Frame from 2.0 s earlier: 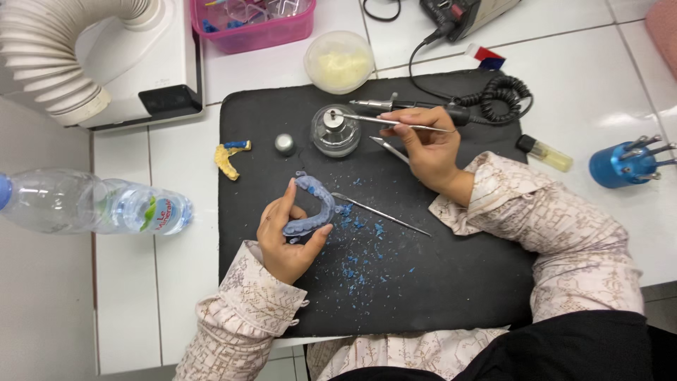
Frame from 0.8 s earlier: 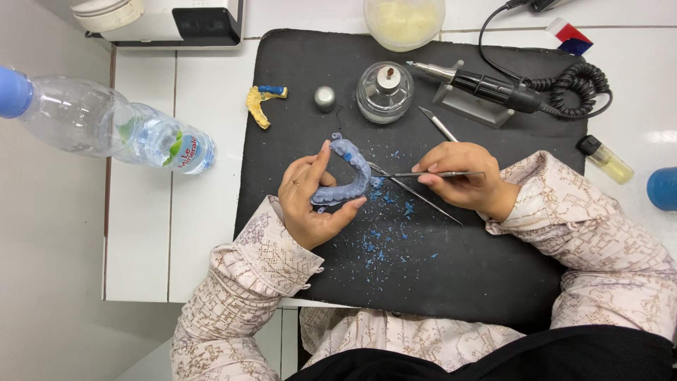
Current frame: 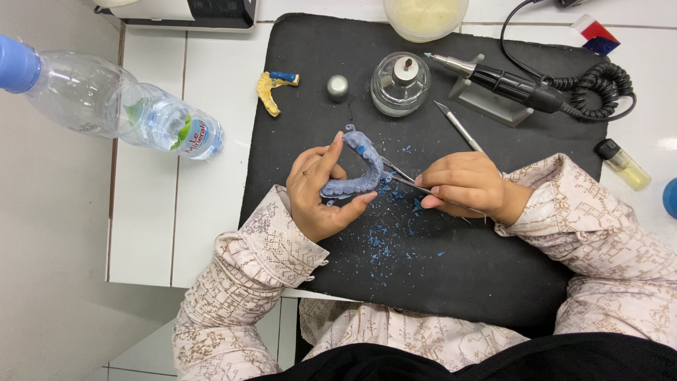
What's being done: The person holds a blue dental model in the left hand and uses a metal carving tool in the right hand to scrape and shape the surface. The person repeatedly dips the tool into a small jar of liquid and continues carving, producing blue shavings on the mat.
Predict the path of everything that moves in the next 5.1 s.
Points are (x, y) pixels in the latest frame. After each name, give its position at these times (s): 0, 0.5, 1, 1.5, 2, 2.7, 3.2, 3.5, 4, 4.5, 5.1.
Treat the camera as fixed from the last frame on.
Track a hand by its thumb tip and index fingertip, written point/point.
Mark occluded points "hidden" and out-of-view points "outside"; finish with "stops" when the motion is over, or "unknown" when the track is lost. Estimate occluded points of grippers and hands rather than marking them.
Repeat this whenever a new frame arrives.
blue dental arch model: (371, 177) (373, 177) (370, 181) (394, 206) (399, 210) (392, 205) stops
double-ended metal carving tool with curved tips: (436, 196) (441, 193) (484, 192) (529, 173) (520, 171) (487, 82) (487, 82) (488, 81) (464, 75) stops
left hand: (374, 194)/(339, 135) (374, 194)/(339, 136) (372, 198)/(340, 138) (388, 227)/(373, 163) (393, 232)/(379, 166) (390, 225)/(370, 162) stops
right hand: (419, 206)/(434, 189) (423, 199)/(437, 185) (474, 202)/(488, 187) (565, 172)/(566, 154) (561, 170)/(563, 152) (510, 87)/(519, 90) (510, 84)/(519, 88) (509, 83)/(519, 89) (483, 74)/(494, 78) stops

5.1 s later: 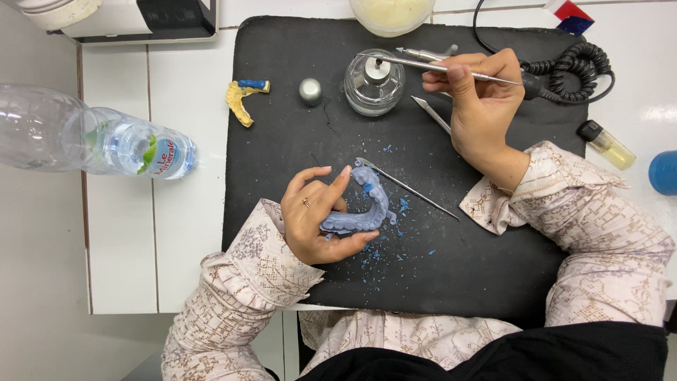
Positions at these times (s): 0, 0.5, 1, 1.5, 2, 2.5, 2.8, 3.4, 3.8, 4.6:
blue dental arch model: (378, 213) (373, 210) (379, 217) (381, 219) (382, 220) (382, 220) (382, 220) (381, 218) (381, 218) (367, 201)
double-ended metal carving tool with curved tips: (440, 69) (474, 91) (503, 196) (498, 188) (499, 187) (499, 188) (500, 188) (471, 89) (472, 83) (453, 141)
left hand: (377, 233)/(348, 171) (374, 228)/(343, 166) (377, 238)/(347, 175) (379, 240)/(351, 176) (380, 241)/(351, 177) (380, 242)/(352, 178) (381, 240)/(353, 178) (381, 239)/(351, 175) (382, 240)/(351, 176) (368, 218)/(331, 159)
right hand: (461, 67)/(471, 70) (510, 94)/(515, 87) (530, 210)/(544, 176) (519, 203)/(532, 172) (517, 200)/(531, 170) (519, 201)/(533, 169) (521, 202)/(533, 171) (489, 98)/(503, 82) (486, 90)/(501, 75) (458, 136)/(455, 131)

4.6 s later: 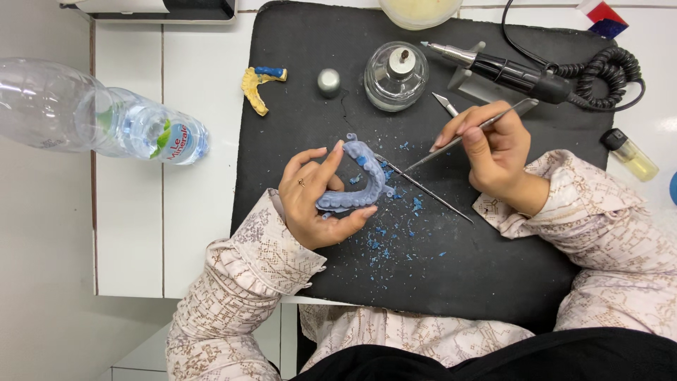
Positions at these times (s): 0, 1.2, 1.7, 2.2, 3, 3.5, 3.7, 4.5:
blue dental arch model: (373, 190) (376, 192) (376, 192) (382, 198) (393, 213) stops
double-ended metal carving tool with curved tips: (465, 135) (443, 217) (447, 208) (533, 175) (521, 178) stops
left hand: (374, 208)/(340, 146) (375, 211)/(342, 148) (375, 211)/(342, 148) (379, 219)/(354, 153) (387, 233)/(372, 167) stops
right hand: (471, 130)/(469, 125) (430, 233)/(443, 211) (440, 224)/(452, 203) (576, 183)/(572, 158) (557, 186)/(555, 161) (553, 193)/(555, 163) stops

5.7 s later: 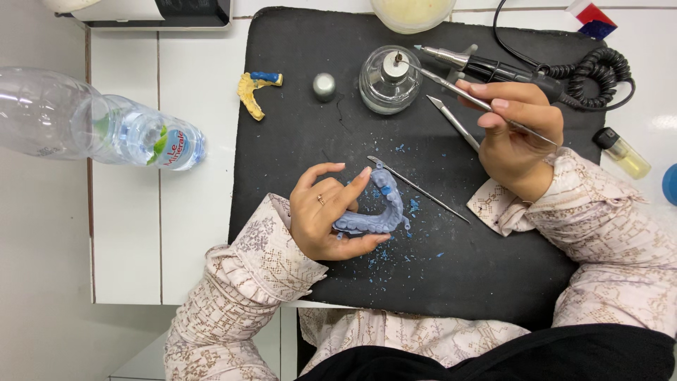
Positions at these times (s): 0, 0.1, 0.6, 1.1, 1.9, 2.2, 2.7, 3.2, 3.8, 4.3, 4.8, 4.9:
blue dental arch model: (391, 215) (391, 215) (389, 212) (372, 196) (373, 198) (373, 195) (384, 197) (391, 211) stops
double-ended metal carving tool with curved tips: (481, 104) (476, 104) (476, 104) (477, 151) (441, 220) (446, 216) (530, 204) (521, 185) stops
left hand: (386, 237)/(368, 170) (386, 236)/(368, 171) (384, 231)/(363, 167) (373, 215)/(338, 152) (374, 219)/(340, 155) (371, 215)/(339, 153) (380, 217)/(359, 155) (385, 230)/(370, 165) stops
right hand: (483, 125)/(504, 101) (480, 125)/(500, 101) (479, 124)/(501, 102) (478, 157)/(481, 143) (428, 239)/(440, 212) (439, 242)/(450, 214) (574, 231)/(573, 196) (553, 200)/(557, 167) (541, 197)/(548, 166) stops

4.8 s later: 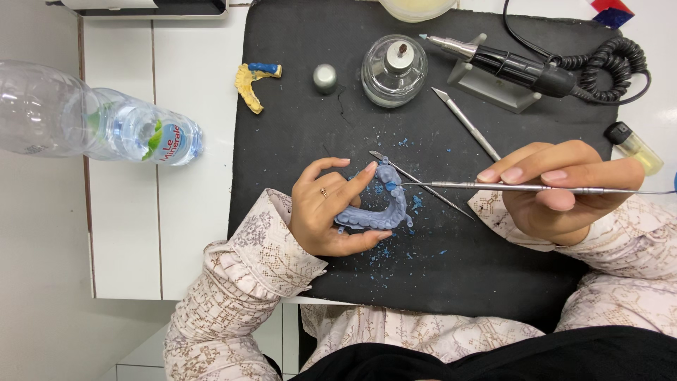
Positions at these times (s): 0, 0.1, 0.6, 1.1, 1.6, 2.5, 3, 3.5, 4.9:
blue dental arch model: (395, 212) (395, 212) (394, 212) (393, 212) (393, 210) (395, 213) (393, 211) (391, 208) (373, 208)
double-ended metal carving tool with curved tips: (532, 187) (532, 188) (531, 189) (530, 188) (532, 188) (454, 116) (452, 118) (454, 122) (476, 124)
left hand: (388, 232)/(373, 164) (388, 232)/(374, 165) (387, 231)/(372, 164) (387, 232)/(372, 164) (387, 231)/(373, 163) (389, 229)/(370, 168) (388, 228)/(365, 166) (388, 226)/(363, 162) (372, 217)/(341, 170)
right hand: (558, 205)/(565, 171) (558, 205)/(565, 171) (556, 206)/(565, 173) (556, 206)/(563, 174) (559, 206)/(571, 172) (448, 151)/(464, 148) (445, 140)/(455, 145) (445, 145)/(458, 147) (472, 137)/(483, 146)

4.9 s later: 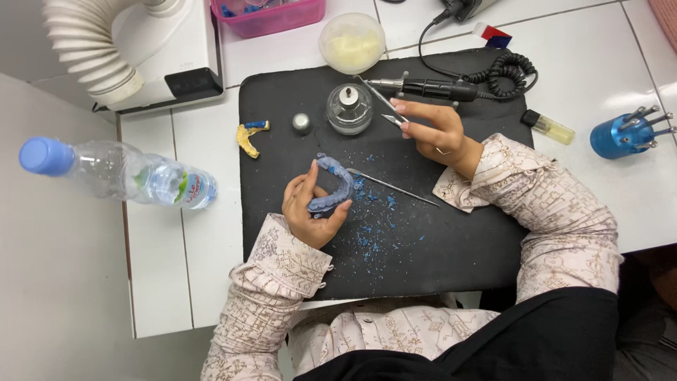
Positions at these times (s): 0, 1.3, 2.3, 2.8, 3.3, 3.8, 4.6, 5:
blue dental arch model: (345, 189) (353, 186) (350, 184) (349, 186) (361, 196) stops
double-ended metal carving tool with curved tips: (398, 111) (428, 156) (424, 156) (426, 161) (432, 217) (424, 211) stops
left hand: (347, 199)/(314, 162) (352, 201)/(328, 158) (352, 197)/(323, 154) (351, 198)/(324, 155) (358, 211)/(338, 163) (360, 214)/(342, 168) stops
right hand: (401, 123)/(405, 122) (433, 155)/(433, 150) (426, 156)/(425, 150) (438, 161)/(438, 156) (433, 215)/(456, 220) (432, 215)/(442, 215) stops

